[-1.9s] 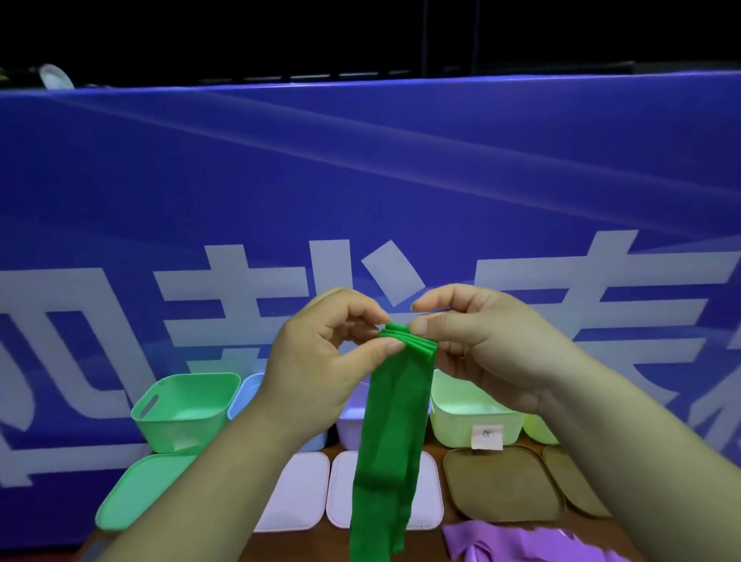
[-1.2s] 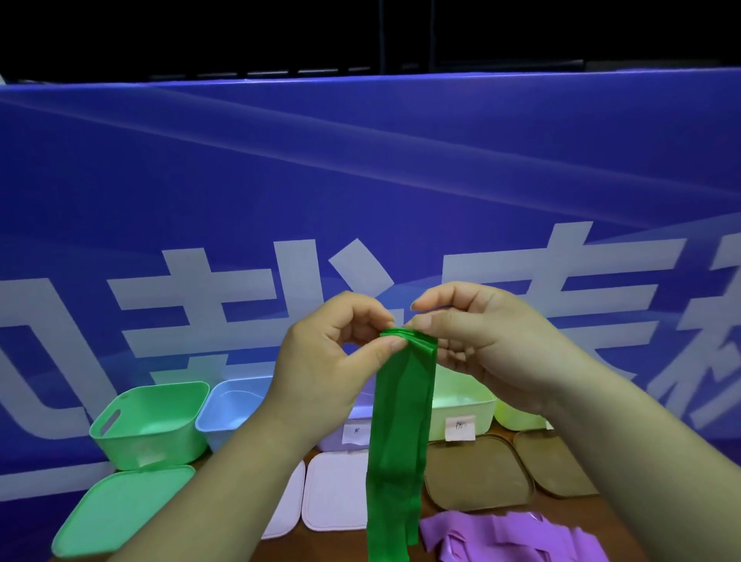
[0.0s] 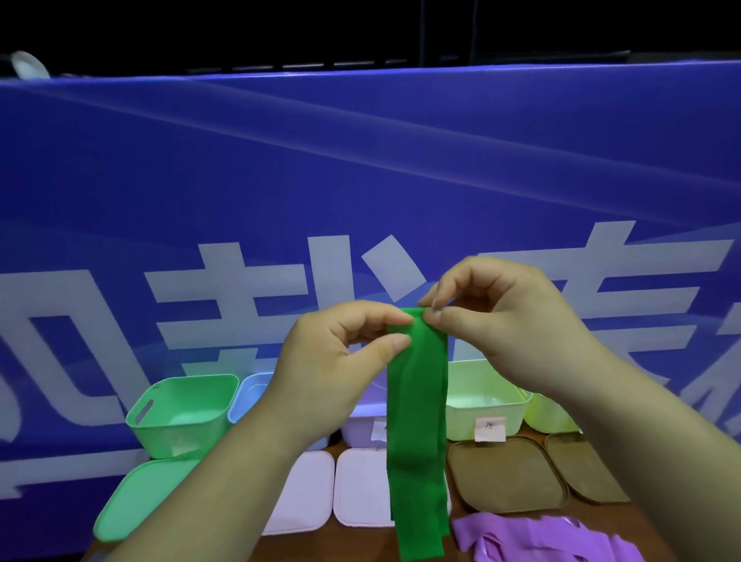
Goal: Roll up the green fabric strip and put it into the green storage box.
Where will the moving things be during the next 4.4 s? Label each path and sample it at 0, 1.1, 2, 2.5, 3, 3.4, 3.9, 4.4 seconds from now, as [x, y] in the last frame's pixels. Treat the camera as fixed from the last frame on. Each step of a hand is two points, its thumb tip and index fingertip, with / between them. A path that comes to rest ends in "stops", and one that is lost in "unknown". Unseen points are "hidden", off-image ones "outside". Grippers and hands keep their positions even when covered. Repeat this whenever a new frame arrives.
green fabric strip bundle: [418, 429] [239, 382] [223, 384] [217, 385] [210, 389] [215, 383] [218, 373] [210, 378]
left hand: [401, 339]/[409, 318] [260, 309]/[262, 296] [239, 331]/[230, 298] [238, 326]/[231, 293] [229, 323]/[230, 302] [233, 333]/[233, 299] [240, 323]/[238, 284] [236, 325]/[229, 295]
right hand: [428, 314]/[432, 307] [269, 305]/[271, 290] [247, 315]/[243, 287] [243, 314]/[256, 292] [233, 317]/[242, 295] [240, 319]/[244, 290] [230, 307]/[258, 291] [231, 309]/[254, 290]

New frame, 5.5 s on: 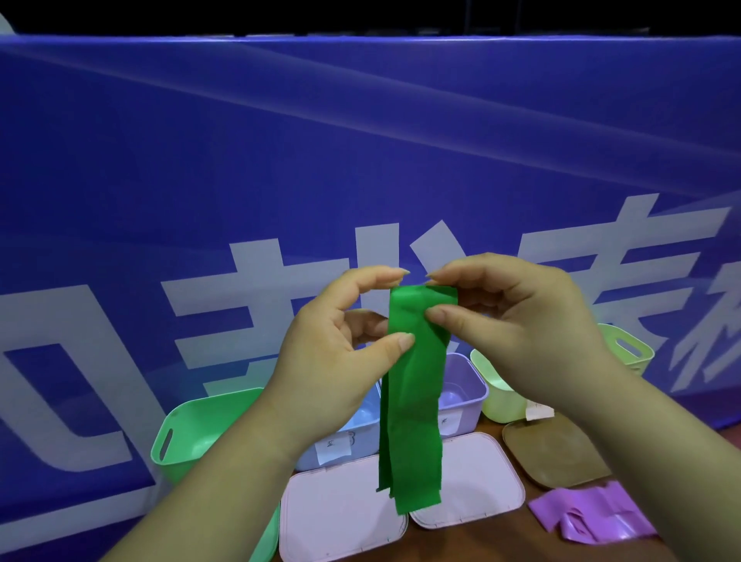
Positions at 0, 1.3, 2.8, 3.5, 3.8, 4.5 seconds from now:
green fabric strip bundle: [415, 396] [571, 360] [688, 318] [692, 316] [705, 306] [689, 303]
left hand: [408, 338]/[407, 278] [553, 305]/[548, 253] [660, 275]/[669, 214] [656, 266]/[668, 236] [676, 256]/[683, 225] [649, 272]/[668, 226]
right hand: [431, 315]/[429, 276] [577, 289]/[568, 255] [697, 251]/[683, 221] [704, 243]/[685, 232] [702, 255]/[693, 228] [713, 244]/[694, 226]

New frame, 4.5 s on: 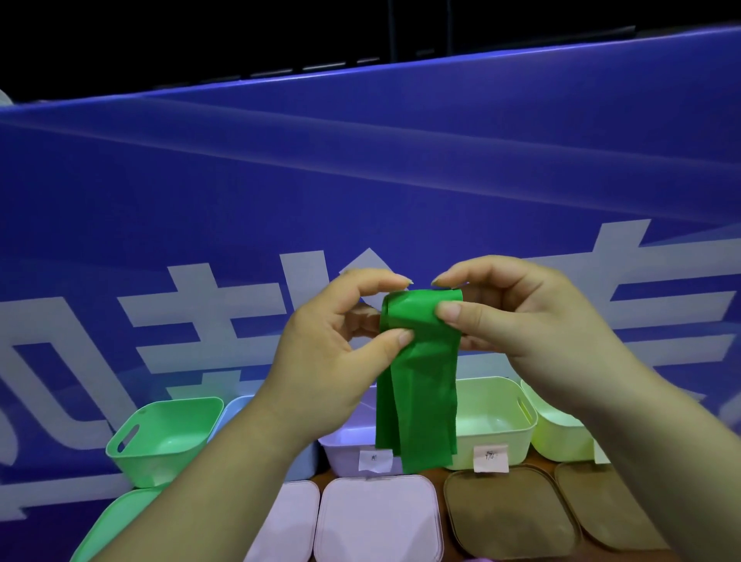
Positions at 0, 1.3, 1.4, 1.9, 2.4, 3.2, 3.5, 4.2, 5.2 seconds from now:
green fabric strip bundle: [420, 377] [413, 369] [411, 369] [403, 371] [408, 359] [408, 396] [406, 384] [395, 409] [430, 393]
left hand: [407, 334]/[410, 284] [408, 340]/[409, 284] [407, 339]/[409, 291] [400, 340]/[401, 298] [403, 348]/[394, 283] [401, 355]/[401, 308] [401, 372]/[393, 298] [389, 377]/[393, 332] [415, 383]/[422, 331]
right hand: [448, 310]/[437, 286] [442, 315]/[433, 292] [441, 314]/[432, 293] [431, 335]/[420, 302] [437, 319]/[426, 299] [433, 350]/[421, 319] [435, 340]/[425, 312] [425, 374]/[412, 336] [464, 361]/[450, 339]

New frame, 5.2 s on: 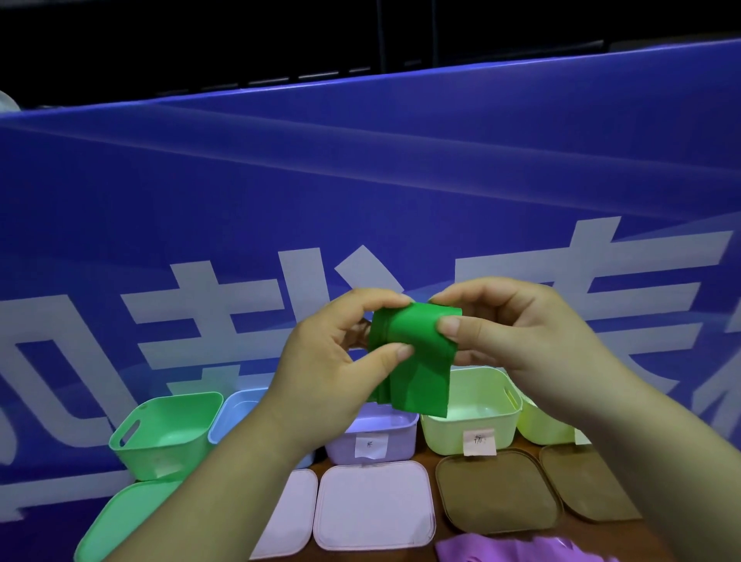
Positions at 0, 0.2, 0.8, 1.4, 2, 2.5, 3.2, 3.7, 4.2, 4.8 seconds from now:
green fabric strip bundle: [417, 355] [413, 359] [411, 339] [410, 335] [410, 331] [407, 337] [406, 333] [398, 345] [366, 364] [198, 386]
left hand: [405, 349]/[409, 303] [406, 350]/[406, 306] [403, 346]/[394, 280] [400, 336]/[405, 300] [402, 348]/[398, 282] [402, 346]/[405, 305] [401, 352]/[399, 303] [397, 353]/[397, 320] [365, 357]/[369, 327] [200, 400]/[201, 369]
right hand: [444, 325]/[433, 308] [433, 339]/[424, 306] [436, 323]/[424, 293] [435, 313]/[422, 299] [436, 325]/[427, 294] [436, 323]/[421, 306] [442, 329]/[426, 307] [431, 338]/[420, 319] [395, 355]/[383, 345] [235, 371]/[229, 365]

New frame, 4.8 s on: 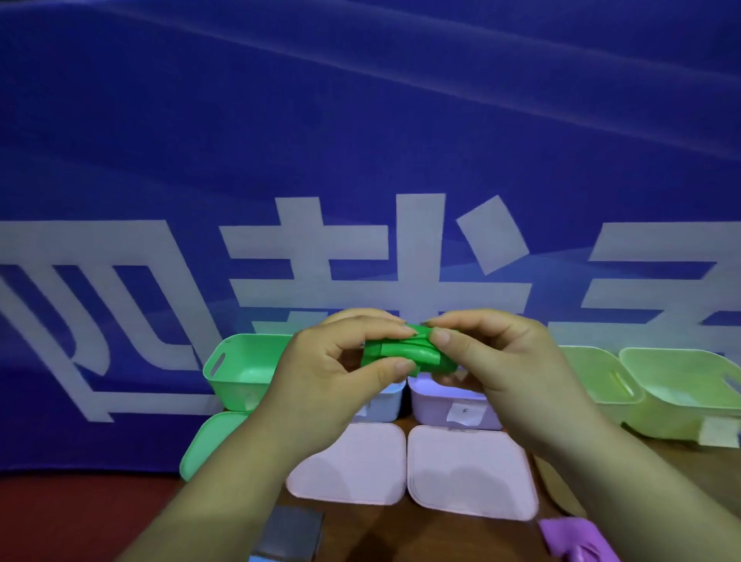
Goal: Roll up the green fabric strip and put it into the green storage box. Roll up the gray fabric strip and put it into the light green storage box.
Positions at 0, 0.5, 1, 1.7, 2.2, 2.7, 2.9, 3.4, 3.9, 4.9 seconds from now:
green fabric strip bundle: [410, 351] [219, 350] [263, 361] [287, 381] [288, 385] [282, 379] stops
gray fabric strip: [289, 533] [289, 533] [289, 533] [289, 533] [289, 533] [289, 533] [289, 533] [289, 533] [289, 533] [196, 450]
left hand: [404, 366]/[411, 331] [220, 356]/[226, 339] [262, 359]/[274, 352] [281, 385]/[292, 375] [282, 383]/[294, 376] [278, 373]/[287, 366] [266, 366]/[275, 355] [231, 455]/[240, 432] [234, 540]/[253, 501] [266, 495]/[282, 474]
right hand: [440, 336]/[432, 329] [271, 360]/[268, 351] [288, 373]/[295, 362] [291, 377]/[291, 372] [287, 376]/[290, 370] [291, 375]/[295, 366] [300, 385]/[305, 373] [293, 471]/[299, 462] [294, 542]/[307, 532] [289, 506]/[282, 502]

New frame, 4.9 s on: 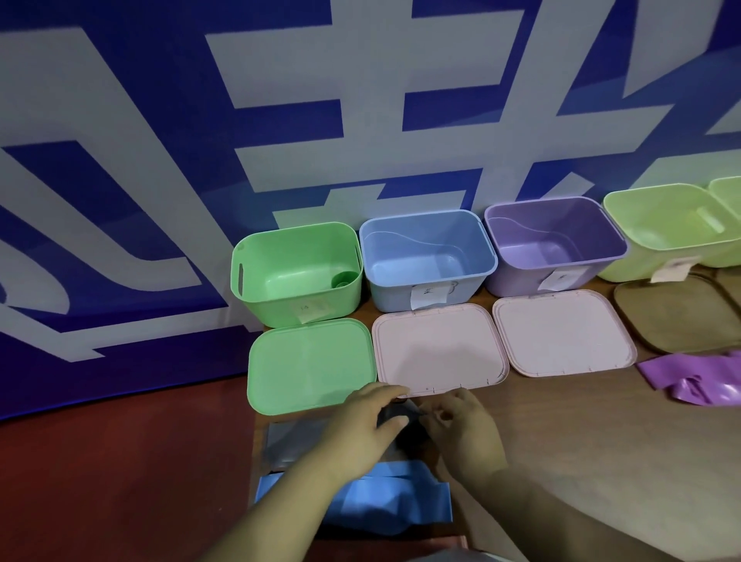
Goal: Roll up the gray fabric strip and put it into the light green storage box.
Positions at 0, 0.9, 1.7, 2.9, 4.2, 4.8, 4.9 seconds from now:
gray fabric strip: [388, 429] [363, 418] [621, 444] outside [359, 388] [469, 394] [506, 394]
gray fabric strip: hidden [384, 439] [664, 405] outside [357, 394] [460, 394] [492, 394]
gray fabric strip: hidden hidden [390, 451] [390, 451] [390, 451] [496, 407] [548, 398]
left hand: [402, 416]/[408, 389] [356, 401]/[361, 399] [566, 378]/[599, 381] [690, 361]/[724, 349] [348, 369]/[354, 361] [430, 360]/[448, 350] [461, 355]/[492, 346]
right hand: [425, 418]/[421, 418] [443, 433]/[435, 421] [627, 352]/[633, 327] outside [437, 431]/[434, 421] [500, 359]/[500, 337] [528, 343]/[528, 318]

